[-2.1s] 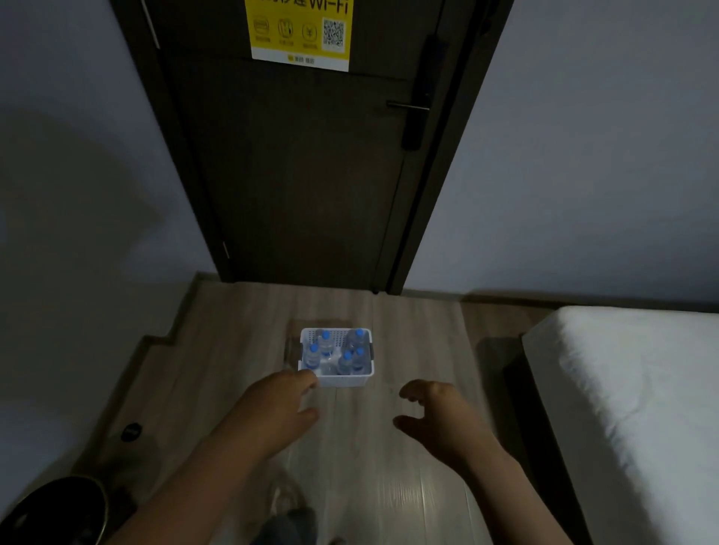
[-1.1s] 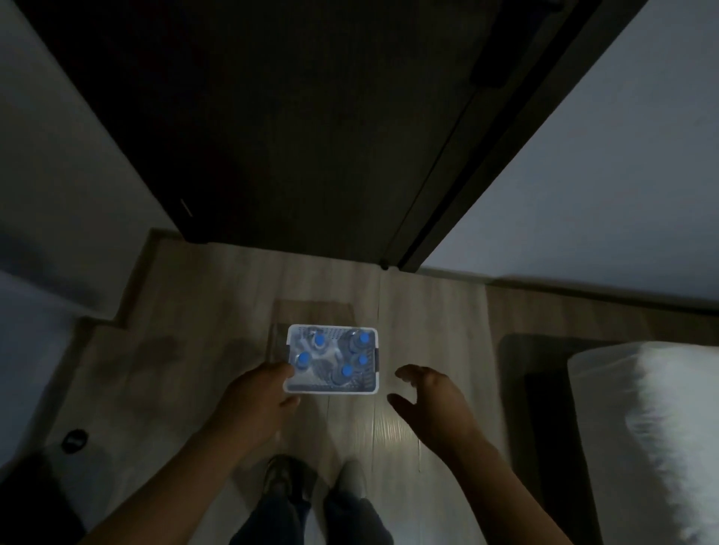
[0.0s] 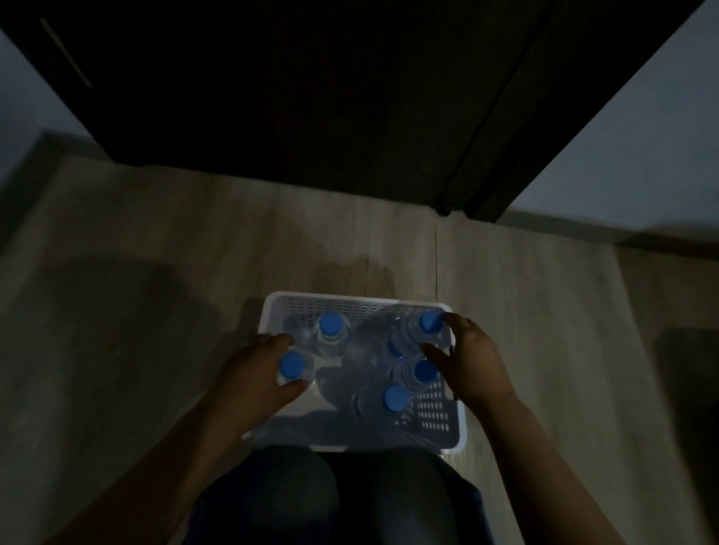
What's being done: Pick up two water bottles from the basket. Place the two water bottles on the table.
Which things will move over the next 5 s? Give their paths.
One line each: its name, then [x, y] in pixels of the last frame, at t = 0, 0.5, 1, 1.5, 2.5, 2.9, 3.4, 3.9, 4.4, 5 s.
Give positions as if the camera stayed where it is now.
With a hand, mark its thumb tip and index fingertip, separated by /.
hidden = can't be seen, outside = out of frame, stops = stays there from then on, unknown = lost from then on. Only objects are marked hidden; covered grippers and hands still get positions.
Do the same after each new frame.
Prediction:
blue-capped water bottle: [297, 369] [295, 371] [293, 370] [259, 351] hidden hidden hidden hidden hidden hidden
blue-capped water bottle: [415, 334] [411, 335] [409, 336] [472, 298] hidden hidden hidden hidden hidden hidden
left hand: [309, 377]/[297, 346] [305, 379]/[296, 346] [301, 374]/[293, 345] [282, 346]/[262, 296] unknown
right hand: [423, 345]/[434, 317] [413, 332]/[423, 312] [420, 329]/[422, 315] [507, 279]/[515, 248] unknown

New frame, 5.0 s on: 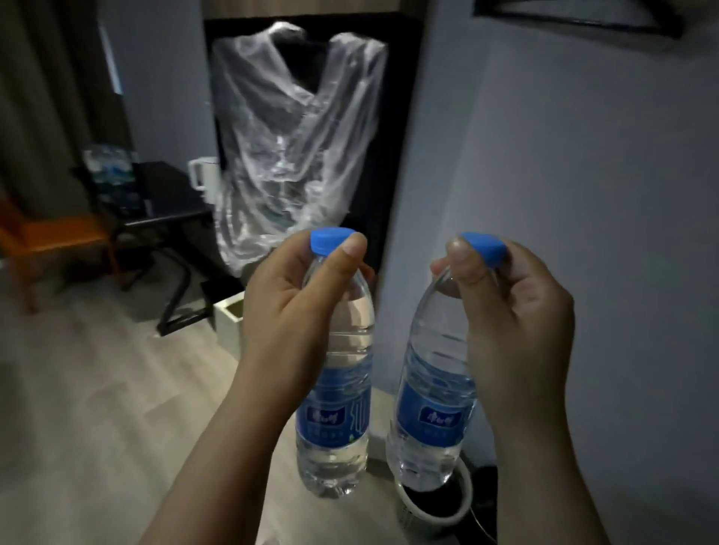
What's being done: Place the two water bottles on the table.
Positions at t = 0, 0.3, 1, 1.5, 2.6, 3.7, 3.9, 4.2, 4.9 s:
blue-capped water bottle: [337, 365] [250, 296] [174, 233] [95, 189] [66, 147] [42, 121] [46, 122] [44, 122] [73, 135]
blue-capped water bottle: [440, 365] [330, 289] [232, 230] [154, 189] [109, 150] [76, 125] [79, 126] [79, 127] [99, 139]
left hand: [355, 240]/[365, 258] [249, 192]/[258, 208] [165, 155]/[168, 169] [80, 124]/[89, 135] [51, 100]/[58, 111] [31, 86]/[37, 93] [36, 89]/[42, 96] [39, 92]/[42, 98] [71, 113]/[71, 115]
right hand: [467, 245]/[450, 248] [319, 186]/[316, 190] [210, 151]/[208, 160] [120, 120]/[122, 126] [85, 100]/[85, 104] [55, 86]/[56, 88] [59, 89]/[59, 91] [60, 92]/[62, 94] [88, 110]/[89, 111]

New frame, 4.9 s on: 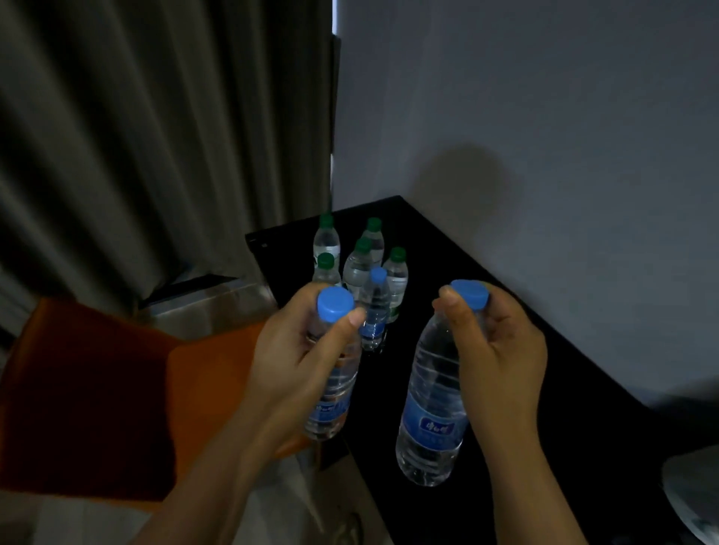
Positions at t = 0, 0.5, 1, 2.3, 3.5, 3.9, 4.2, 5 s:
blue-capped water bottle: [335, 369] [347, 323] [343, 327] [342, 331] [358, 338] [358, 338] hidden hidden
blue-capped water bottle: [439, 388] [430, 328] [412, 329] [411, 332] [411, 332] [411, 332] hidden hidden
left hand: [360, 309]/[358, 312] [364, 291]/[369, 279] [354, 298]/[361, 289] [352, 303]/[356, 293] [481, 442]/[497, 426] outside unknown
right hand: [452, 289]/[449, 288] [430, 262]/[437, 261] [412, 286]/[421, 279] [408, 307]/[431, 293] [526, 539]/[547, 535] outside unknown

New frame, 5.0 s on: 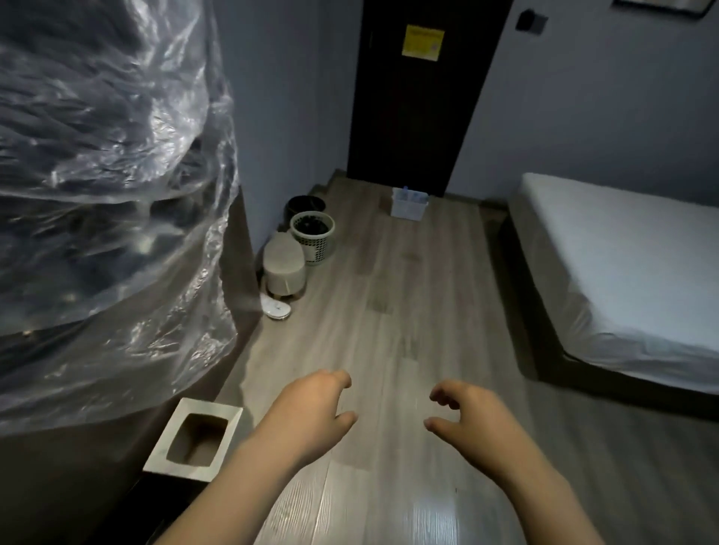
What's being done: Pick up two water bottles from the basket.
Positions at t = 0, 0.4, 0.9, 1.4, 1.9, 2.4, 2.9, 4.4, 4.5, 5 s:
left hand: [360, 402]/[355, 371] [418, 297]/[412, 282] [444, 225]/[438, 218] [430, 168]/[425, 164] [437, 140]/[434, 138] [438, 125]/[435, 125] [427, 109]/[425, 108] [415, 141]/[413, 140] [412, 150]/[411, 149] [402, 186]/[401, 185]
right hand: [423, 418]/[426, 395] [470, 309]/[472, 296] [480, 234]/[481, 227] [457, 175]/[459, 171] [457, 148]/[458, 146] [456, 132]/[457, 130] [444, 117]/[445, 116] [430, 144]/[431, 145] [427, 153]/[428, 153] [414, 191]/[416, 189]

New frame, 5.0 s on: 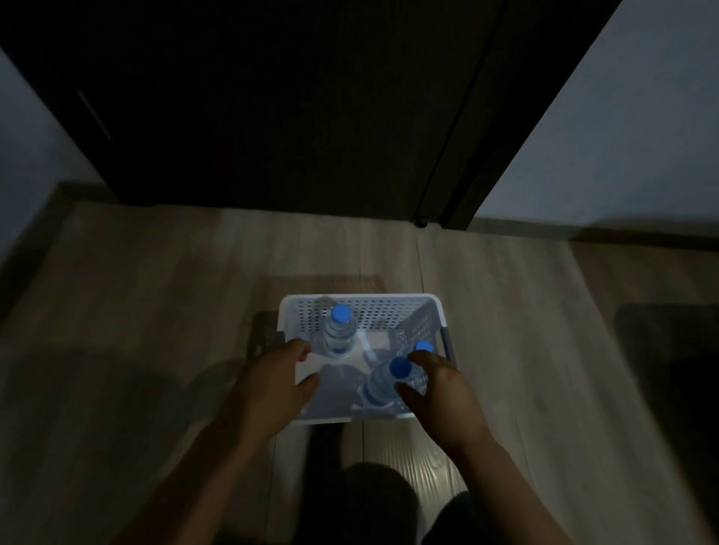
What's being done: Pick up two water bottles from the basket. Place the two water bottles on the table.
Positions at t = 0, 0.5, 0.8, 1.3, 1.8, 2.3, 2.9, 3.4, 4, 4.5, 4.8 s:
blue-capped water bottle: [339, 328] [339, 328] [340, 328] [341, 330] [337, 333] [351, 274] hidden hidden hidden hidden hidden
blue-capped water bottle: [386, 381] [386, 381] [384, 380] [385, 380] [388, 349] [486, 224] hidden hidden hidden hidden hidden
left hand: [320, 372]/[315, 349] [333, 343]/[326, 323] [352, 327]/[340, 305] [350, 323]/[342, 309] [349, 291]/[342, 291] [384, 79]/[391, 128] unknown
right hand: [396, 386]/[403, 356] [386, 375]/[395, 352] [393, 374]/[401, 354] [390, 367]/[402, 346] [399, 328]/[406, 314] [554, 96]/[507, 122] unknown

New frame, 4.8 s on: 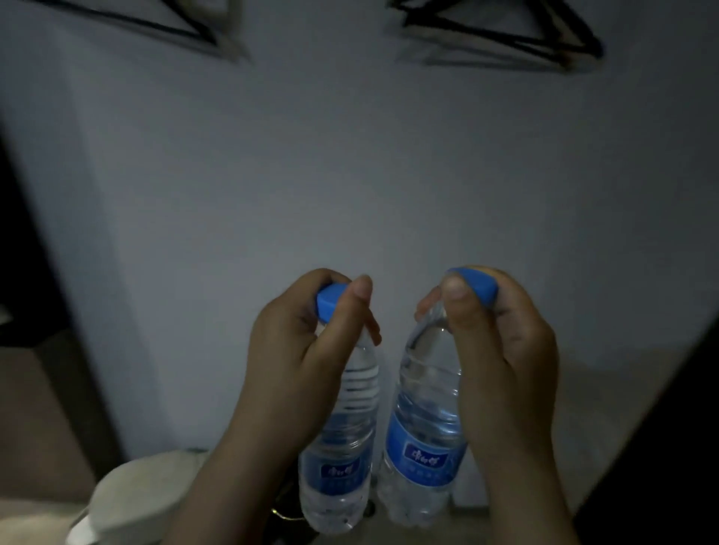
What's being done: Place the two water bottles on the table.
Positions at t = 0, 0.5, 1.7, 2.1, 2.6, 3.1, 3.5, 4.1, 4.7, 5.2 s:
blue-capped water bottle: [343, 414] hidden hidden hidden hidden hidden hidden hidden outside outside
blue-capped water bottle: [430, 402] outside outside hidden hidden hidden hidden hidden outside outside
right hand: [459, 283]/[433, 292] outside outside unknown

